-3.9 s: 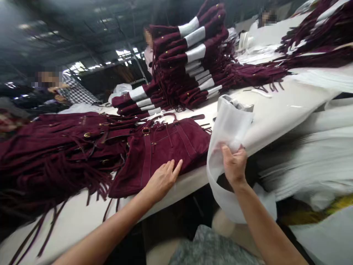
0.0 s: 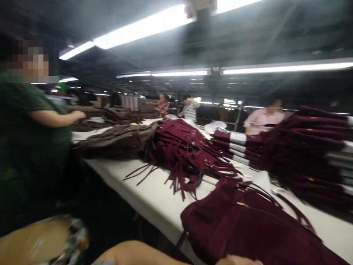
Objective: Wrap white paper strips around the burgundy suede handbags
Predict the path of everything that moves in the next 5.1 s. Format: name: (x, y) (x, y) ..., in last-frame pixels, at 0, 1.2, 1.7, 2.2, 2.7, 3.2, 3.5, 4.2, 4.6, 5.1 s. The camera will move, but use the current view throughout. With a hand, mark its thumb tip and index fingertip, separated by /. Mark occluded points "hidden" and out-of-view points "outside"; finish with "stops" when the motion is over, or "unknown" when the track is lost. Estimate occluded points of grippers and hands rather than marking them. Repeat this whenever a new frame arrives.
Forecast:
burgundy suede handbag: hidden (238, 211) (277, 244) (263, 247) (247, 234) (242, 232) (241, 230) (239, 229) (251, 232) (250, 214)
white paper strip: (264, 181) (264, 181) (264, 181) (264, 181) (261, 180) (259, 181) (259, 181) (266, 174) (257, 189) (269, 201)

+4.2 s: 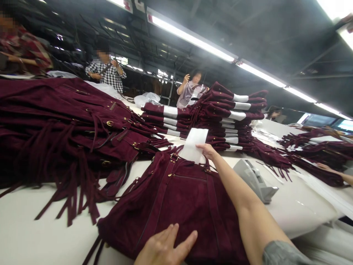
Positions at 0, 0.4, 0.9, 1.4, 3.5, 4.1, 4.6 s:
burgundy suede handbag: (176, 210) (186, 204) (185, 186) (189, 194) stops
white paper strip: (195, 145) (189, 163) (199, 172) (191, 188) (201, 191) (194, 198) (192, 197)
left hand: (175, 247)/(198, 233) (176, 240)/(199, 225) (186, 217)/(200, 203) (191, 235)/(202, 220) unknown
right hand: (196, 144)/(196, 145) (193, 169)/(196, 169) (202, 180)/(199, 183) (203, 204)/(193, 194) (202, 196)/(206, 206) (195, 185)/(200, 191) (208, 176)/(205, 179)

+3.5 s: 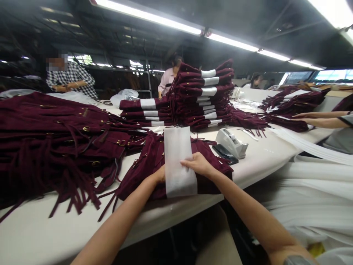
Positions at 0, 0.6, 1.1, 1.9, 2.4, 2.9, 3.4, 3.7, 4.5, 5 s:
white paper strip: (180, 162) (180, 170) stops
right hand: (180, 165)/(185, 171) (180, 161)/(184, 164) (189, 151)/(188, 154) (183, 164)/(183, 163) (185, 165)/(186, 165) (187, 154)/(186, 153) (181, 161)/(180, 153) (180, 160)/(181, 151) (184, 148)/(186, 147) (184, 147)/(185, 148)

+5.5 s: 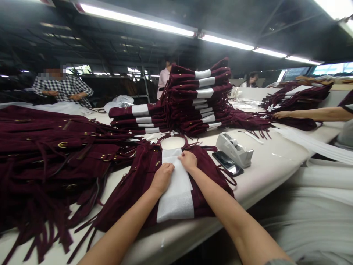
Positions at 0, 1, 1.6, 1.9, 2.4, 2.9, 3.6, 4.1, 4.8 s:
left hand: (171, 170)/(175, 171) (171, 169)/(173, 167) (173, 170)/(173, 164) (173, 170)/(171, 158) (174, 161)/(170, 159) (174, 153)/(171, 152) (178, 159)/(175, 159) (176, 163)/(174, 161) (182, 177)/(183, 166)
right hand: (180, 157)/(181, 158) (182, 165)/(182, 167) (180, 168)/(184, 173) (180, 178)/(183, 178) (178, 177)/(181, 179) (182, 182)/(185, 182) (184, 184)/(183, 186) (178, 177)/(175, 168) (233, 149)/(231, 148)

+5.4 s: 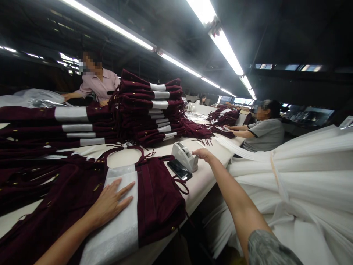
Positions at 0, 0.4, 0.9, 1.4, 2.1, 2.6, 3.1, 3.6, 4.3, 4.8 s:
white paper strip: (116, 216) (117, 217) (115, 221) (120, 218) (122, 217) (123, 216) (118, 210) (118, 208) (119, 217) (120, 219)
piece of clear tape: hidden (197, 157) (195, 168) (125, 175) (125, 181) (129, 181) (125, 178) (125, 178) (125, 178) hidden
piece of clear tape: hidden hidden hidden hidden hidden hidden hidden (197, 156) (157, 164) (118, 180)
left hand: (130, 197)/(133, 183) (130, 197)/(133, 184) (131, 198)/(134, 184) (131, 199)/(134, 186) (131, 200)/(134, 186) (131, 201)/(134, 190) (130, 197)/(133, 187) (130, 197)/(132, 187) (131, 200)/(134, 189) (128, 204)/(132, 192)
right hand: (192, 150)/(193, 152) (198, 155)/(200, 159) (195, 163)/(196, 169) (127, 167)/(129, 170) (129, 173)/(131, 175) (142, 171)/(145, 175) (194, 152)/(195, 154) (199, 152)/(200, 155) (159, 161)/(159, 163) (114, 172)/(118, 173)

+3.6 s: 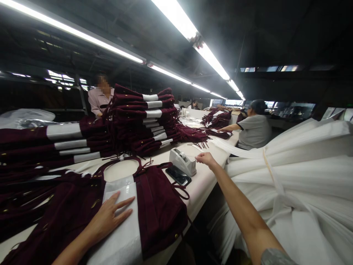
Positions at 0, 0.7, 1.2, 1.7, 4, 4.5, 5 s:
burgundy suede handbag: (113, 219) (113, 219) (113, 219) (113, 219) (95, 264) outside outside
white paper strip: (119, 222) (120, 232) (121, 233) (120, 235) (115, 245) (114, 249) (117, 256)
piece of clear tape: (194, 160) (155, 172) (116, 194) (119, 196) hidden hidden hidden
left hand: (130, 209)/(131, 199) (131, 213)/(133, 201) (128, 217)/(131, 204) (119, 222)/(126, 210) unknown
right hand: (195, 156)/(196, 158) (157, 169)/(157, 171) (112, 186)/(116, 187) (113, 189)/(118, 189) (161, 192)/(164, 197) (171, 208)/(181, 210) (180, 213)/(182, 218)

